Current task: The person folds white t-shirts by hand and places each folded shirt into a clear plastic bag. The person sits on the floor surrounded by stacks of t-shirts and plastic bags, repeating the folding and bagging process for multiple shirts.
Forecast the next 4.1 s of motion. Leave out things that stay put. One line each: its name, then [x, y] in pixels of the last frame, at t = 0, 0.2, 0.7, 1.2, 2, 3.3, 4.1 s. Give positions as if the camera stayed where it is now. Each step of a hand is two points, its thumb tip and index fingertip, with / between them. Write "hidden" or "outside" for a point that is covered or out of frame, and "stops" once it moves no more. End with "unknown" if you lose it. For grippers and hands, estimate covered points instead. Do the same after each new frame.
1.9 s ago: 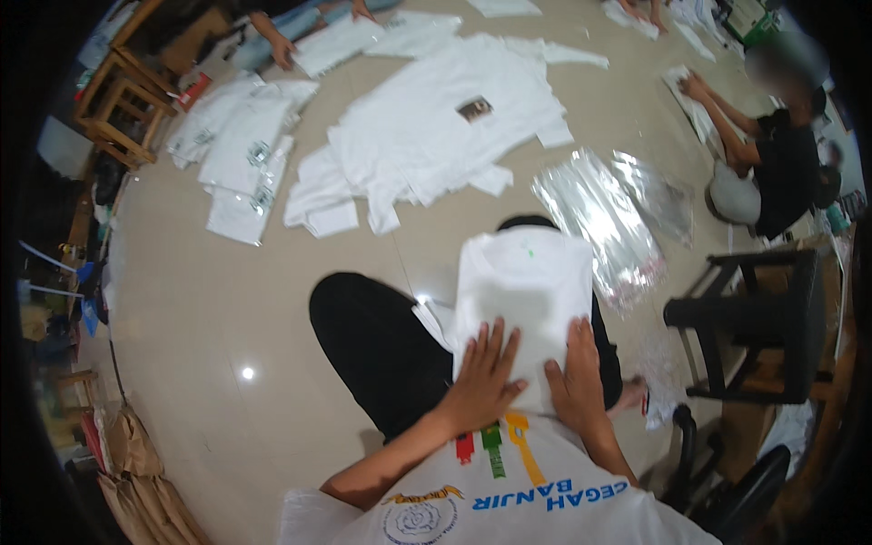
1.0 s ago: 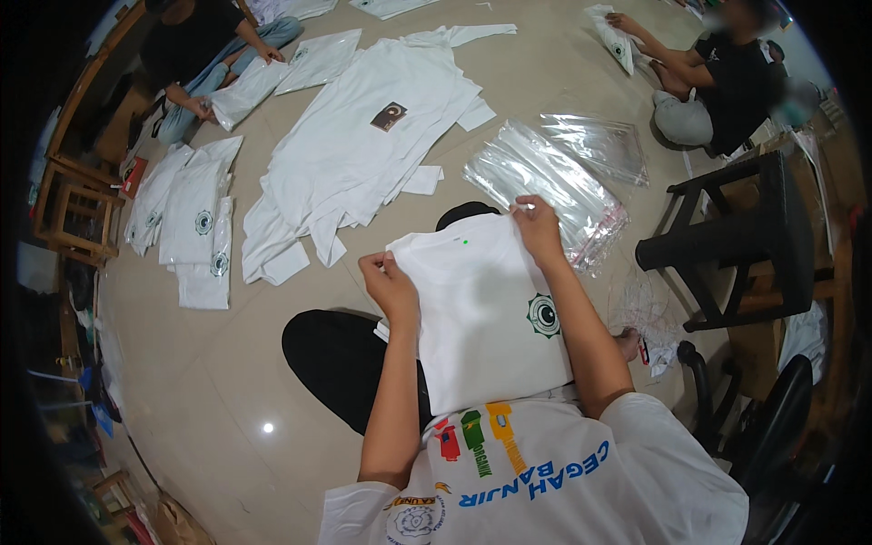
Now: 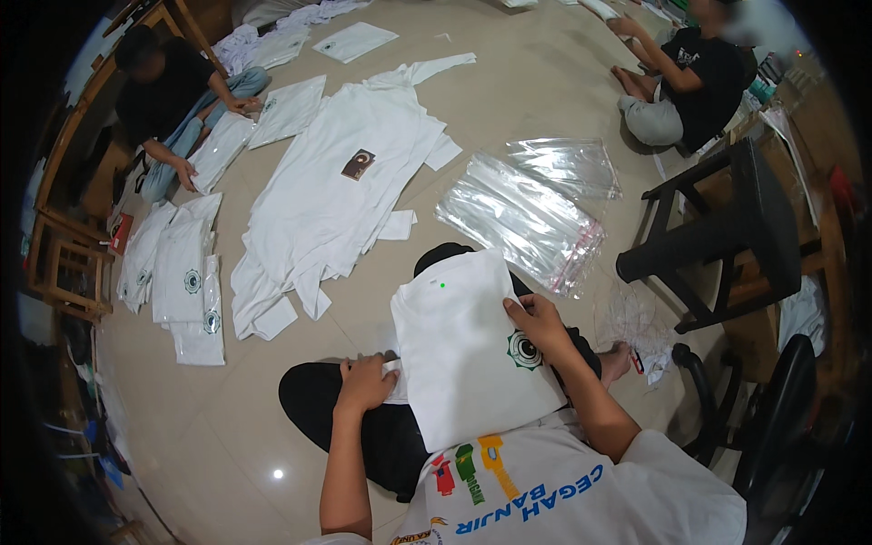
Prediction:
folded white t-shirt with green logo: [473, 347] [475, 346] [476, 349] [478, 337] [484, 338] stops
left hand: [390, 368]/[376, 360] [368, 367]/[351, 360] [407, 344]/[382, 325] [415, 336]/[397, 330] [418, 317]/[414, 296] [454, 347]/[431, 316] [427, 325]/[422, 328]
right hand: [507, 304]/[515, 310] [506, 306]/[511, 317] [509, 298]/[508, 308] [518, 293]/[518, 294] [531, 283]/[510, 282] [534, 285]/[512, 284] [534, 294]/[517, 290]

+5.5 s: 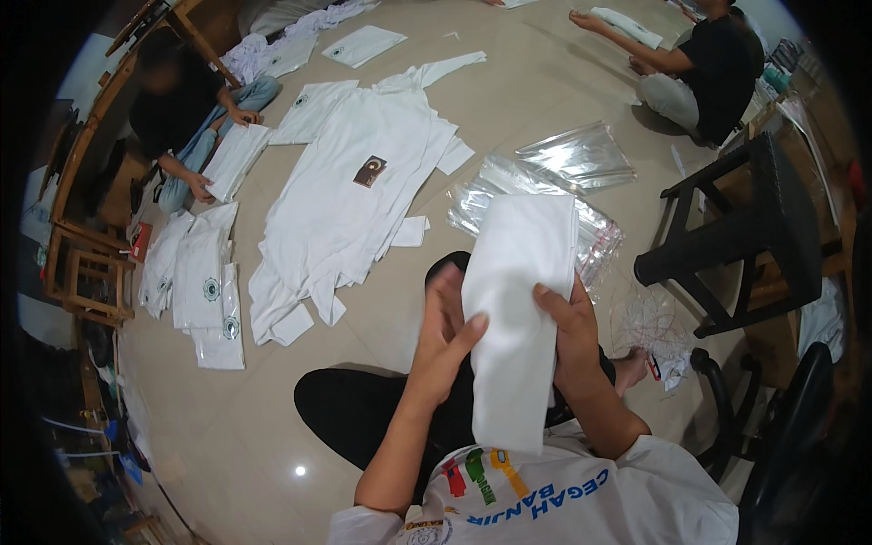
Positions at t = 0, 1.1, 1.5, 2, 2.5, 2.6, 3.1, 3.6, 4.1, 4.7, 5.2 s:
folded white t-shirt with green logo: [518, 316] [483, 336] [473, 363] [473, 363] [473, 363] [473, 363] [473, 363] [473, 363] [471, 348] [470, 335] [476, 318]
clear plastic bag: hidden [534, 221] [515, 221] [410, 299] [388, 333] [391, 334] [394, 346] [376, 364] [370, 360] [370, 360] [381, 350]
left hand: [479, 314]/[469, 281] [479, 441]/[505, 424] [461, 365]/[454, 340] [395, 328]/[411, 303] [355, 341]/[370, 322] [355, 344]/[366, 336] [357, 366]/[358, 373] [369, 408]/[356, 387] [440, 373]/[404, 343] [451, 332]/[443, 312] [371, 402]/[374, 385]
right hand: [535, 289]/[535, 255] [556, 257]/[557, 256] [529, 225]/[522, 235] [411, 339]/[394, 302] [387, 340]/[380, 312] [380, 348]/[369, 318] [386, 320]/[387, 310] [392, 373]/[389, 360] [498, 315]/[517, 311] [482, 305]/[477, 281] [494, 285]/[482, 254]

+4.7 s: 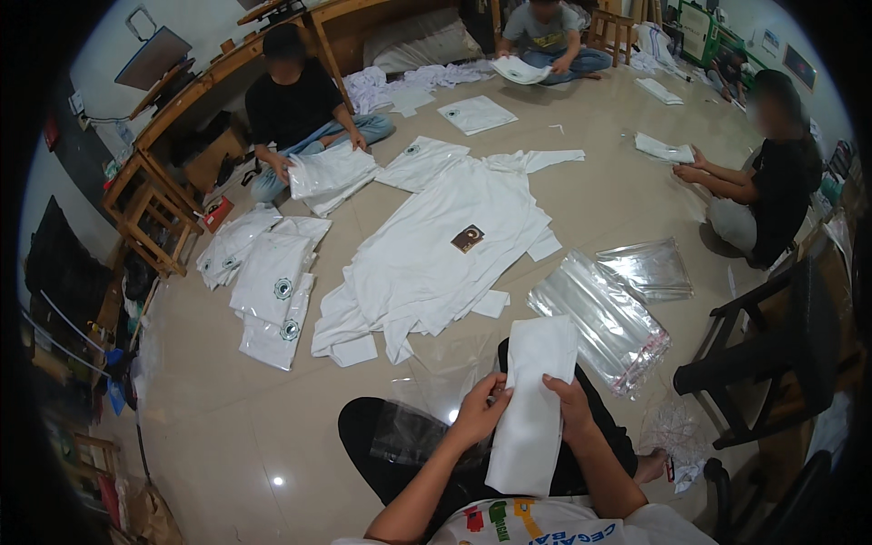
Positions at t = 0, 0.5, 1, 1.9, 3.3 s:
folded white t-shirt with green logo: [533, 402] [546, 387] [531, 433] [554, 429] [542, 413]
clear plastic bag: [433, 402] [443, 398] [499, 336] [498, 379] [521, 349]
left hand: [510, 398]/[507, 380] [416, 440]/[423, 426] [492, 360]/[507, 342] [504, 358]/[518, 349] [535, 398]/[544, 392]
right hand: [546, 381]/[544, 360] [563, 365]/[557, 338] [558, 431]/[538, 389] [572, 414]/[555, 385] [570, 376]/[551, 374]

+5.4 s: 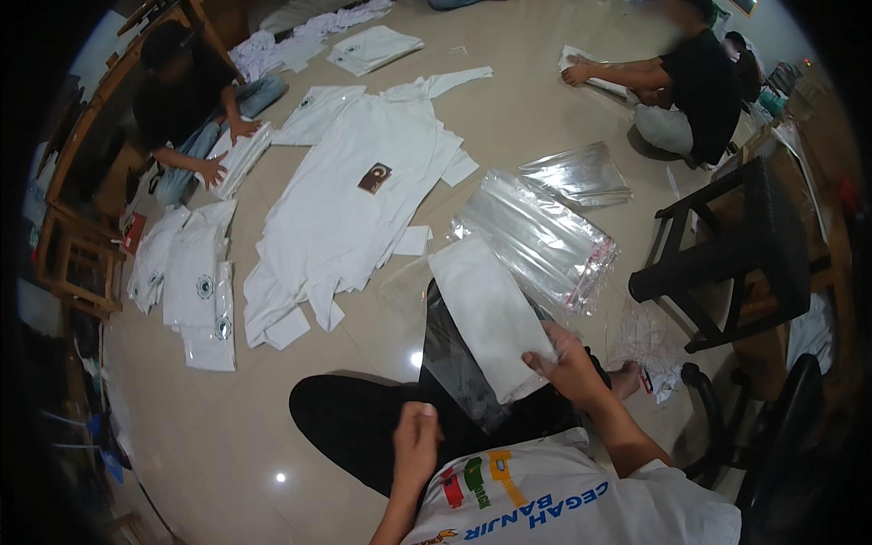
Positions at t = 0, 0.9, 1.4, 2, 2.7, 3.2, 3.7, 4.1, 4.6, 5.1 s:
folded white t-shirt with green logo: [490, 316] [489, 303] [507, 307] [512, 321] [506, 313] [488, 327] [496, 326] [504, 333] [498, 329] [492, 331]
clear plastic bag: [470, 330] [469, 317] [489, 342] [498, 345] [493, 332] [484, 331] [496, 329] [504, 336] [498, 332] [492, 335]
left hand: [423, 405]/[434, 419] [491, 385]/[497, 396] [481, 437]/[479, 450] [502, 427]/[497, 440] [397, 352]/[423, 331] [400, 319]/[415, 300] [408, 314]/[413, 296] [429, 327]/[408, 306] [405, 343]/[416, 318] [396, 342]/[431, 314]
right hand: [524, 358]/[527, 335] [528, 331]/[533, 314] [569, 346]/[577, 327] [561, 371]/[575, 348] [541, 354]/[542, 346] [489, 355]/[491, 315] [450, 331]/[451, 289] [479, 383]/[460, 343] [436, 357]/[443, 329] [429, 352]/[433, 324]

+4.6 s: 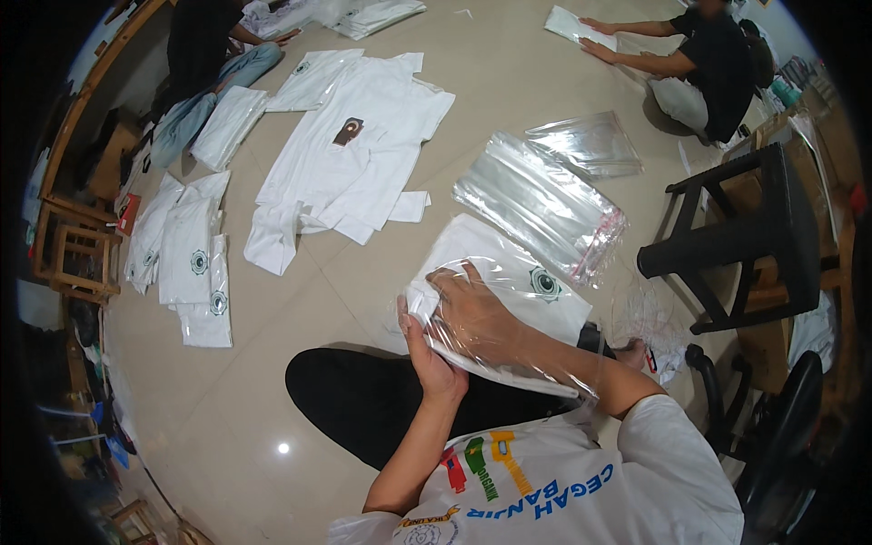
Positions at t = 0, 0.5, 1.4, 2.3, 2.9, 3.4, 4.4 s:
folded white t-shirt with green logo: [501, 302] [496, 305] [486, 304] [504, 315] [533, 274] [494, 234] [488, 316]
clear plastic bag: [501, 307] [496, 309] [490, 307] [510, 316] [533, 274] [495, 227] [491, 322]
left hand: [404, 317]/[415, 290] [393, 317]/[431, 286] [389, 312]/[408, 294] [468, 268]/[450, 235] [568, 199]/[561, 189] [311, 160]/[314, 144] [443, 420]/[447, 413]
right hand: [436, 332]/[443, 302] [429, 327]/[434, 297] [430, 339]/[415, 296] [566, 327]/[564, 320] [571, 349]/[577, 322] [632, 166]/[625, 142] [620, 370]/[608, 362]

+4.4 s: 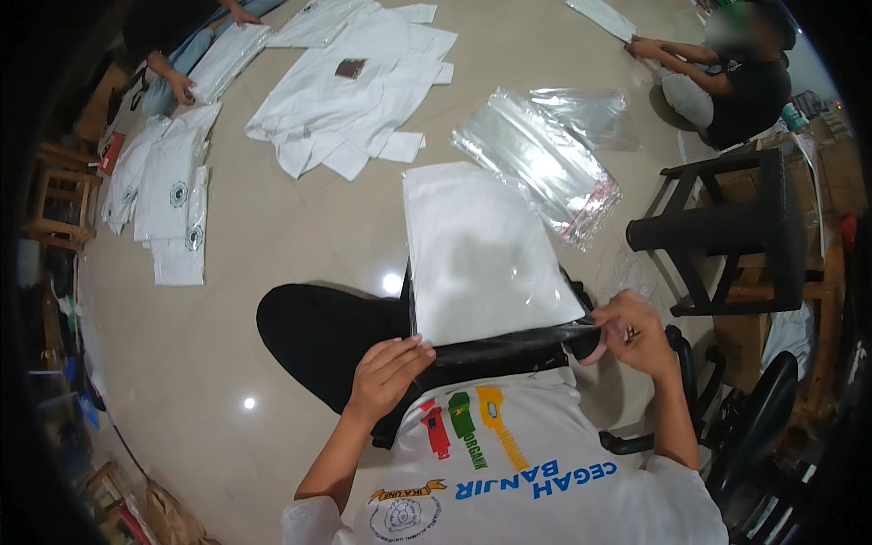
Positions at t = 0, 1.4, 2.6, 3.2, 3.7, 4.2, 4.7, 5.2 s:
folded white t-shirt with green logo: [480, 256] [481, 257] [481, 262] [475, 211] [369, 269] [365, 189] [253, 66] [247, 76]
clear plastic bag: [482, 263] [483, 264] [481, 262] [475, 211] [369, 269] [365, 189] [253, 66] [247, 76]
left hand: [422, 365]/[428, 358] [416, 364]/[401, 362] [377, 322]/[358, 307] [485, 252]/[489, 198] [239, 229]/[283, 208] [259, 280]/[305, 258] [260, 265]/[300, 243] [300, 210]/[304, 212]
right hand: [609, 329]/[598, 318] [613, 358]/[604, 334] [573, 311]/[576, 305] [538, 270]/[537, 244] [482, 287]/[461, 264] [368, 171]/[371, 181] [253, 86]/[258, 91] [608, 274]/[612, 270]

